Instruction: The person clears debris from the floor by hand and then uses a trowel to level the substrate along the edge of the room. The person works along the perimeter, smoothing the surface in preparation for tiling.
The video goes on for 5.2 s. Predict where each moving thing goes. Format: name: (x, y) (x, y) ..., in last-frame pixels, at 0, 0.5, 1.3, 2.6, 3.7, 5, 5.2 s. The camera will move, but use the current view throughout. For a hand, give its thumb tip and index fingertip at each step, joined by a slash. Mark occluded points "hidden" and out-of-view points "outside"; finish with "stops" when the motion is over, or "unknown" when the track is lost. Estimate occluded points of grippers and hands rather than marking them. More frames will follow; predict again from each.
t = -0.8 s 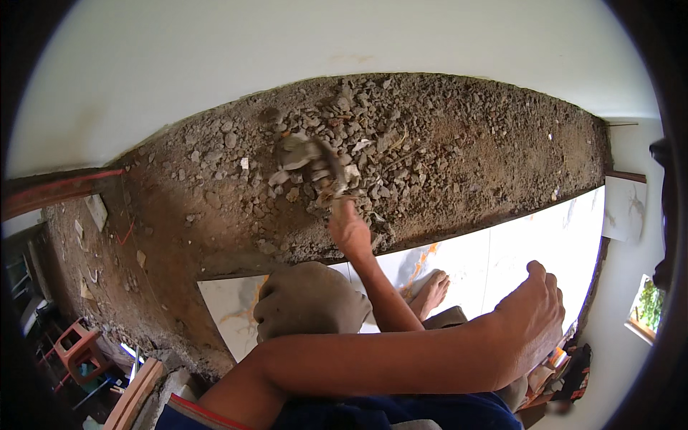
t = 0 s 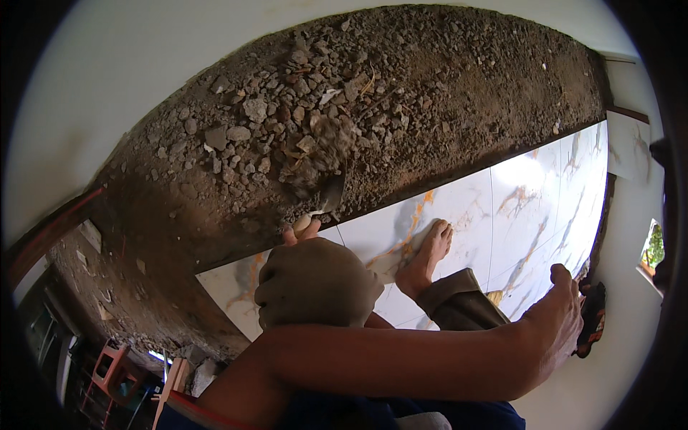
metal trowel with wooden handle: (327, 202) (380, 149) (388, 80) (219, 100) (202, 87) (281, 46) (273, 73)
left hand: (560, 340)/(556, 324) (583, 271)/(575, 253) (583, 312)/(578, 294) (555, 317)/(534, 301) (251, 292)/(231, 245) (208, 299)/(183, 233) (94, 253)/(91, 236)
right hand: (431, 230)/(440, 226) (317, 195)/(328, 182) (354, 112)/(375, 107) (206, 125)/(222, 122) (224, 97)/(220, 81) (303, 65)/(298, 49) (320, 83)/(326, 62)

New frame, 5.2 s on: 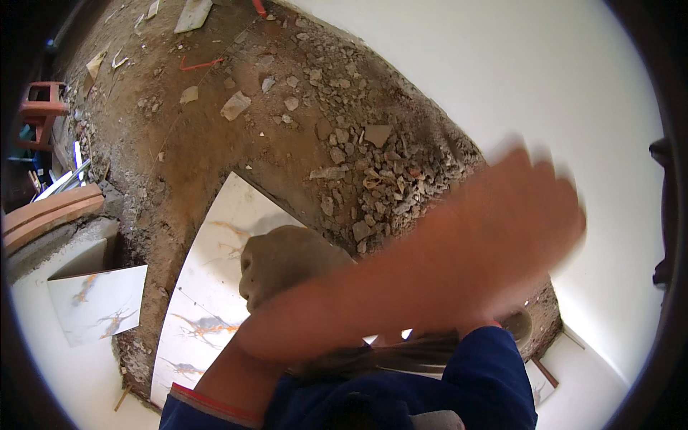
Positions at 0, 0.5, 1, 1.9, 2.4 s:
metal trowel with wooden handle: (438, 158) (381, 173) (419, 220) (406, 256) (460, 233)
left hand: (529, 248)/(523, 229) (556, 176)/(503, 109) (553, 206)/(545, 169) (541, 289)/(545, 264) (544, 257)/(550, 231)
right hand: (445, 196)/(460, 191) (362, 215)/(381, 211) (399, 240)/(410, 236) (387, 242)/(384, 255) (438, 233)/(445, 242)

